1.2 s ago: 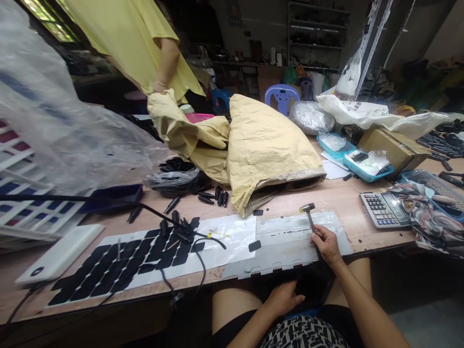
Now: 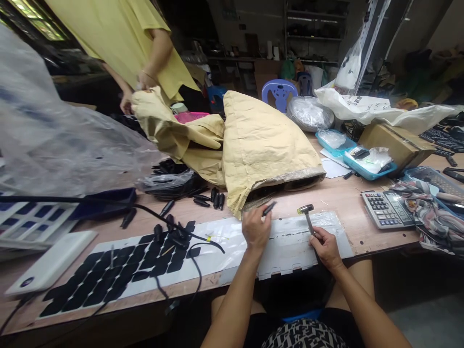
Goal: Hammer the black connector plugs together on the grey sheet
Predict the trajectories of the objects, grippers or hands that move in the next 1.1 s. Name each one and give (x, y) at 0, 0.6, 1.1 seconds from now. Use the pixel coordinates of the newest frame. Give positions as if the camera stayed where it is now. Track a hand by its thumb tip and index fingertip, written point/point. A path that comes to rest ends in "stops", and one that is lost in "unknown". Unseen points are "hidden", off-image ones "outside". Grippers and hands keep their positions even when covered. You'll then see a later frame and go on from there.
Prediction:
black connector plug: (268, 209) (292, 223) (291, 223)
left hand: (270, 212)/(269, 206) (291, 226)/(291, 222) (292, 225)/(292, 221)

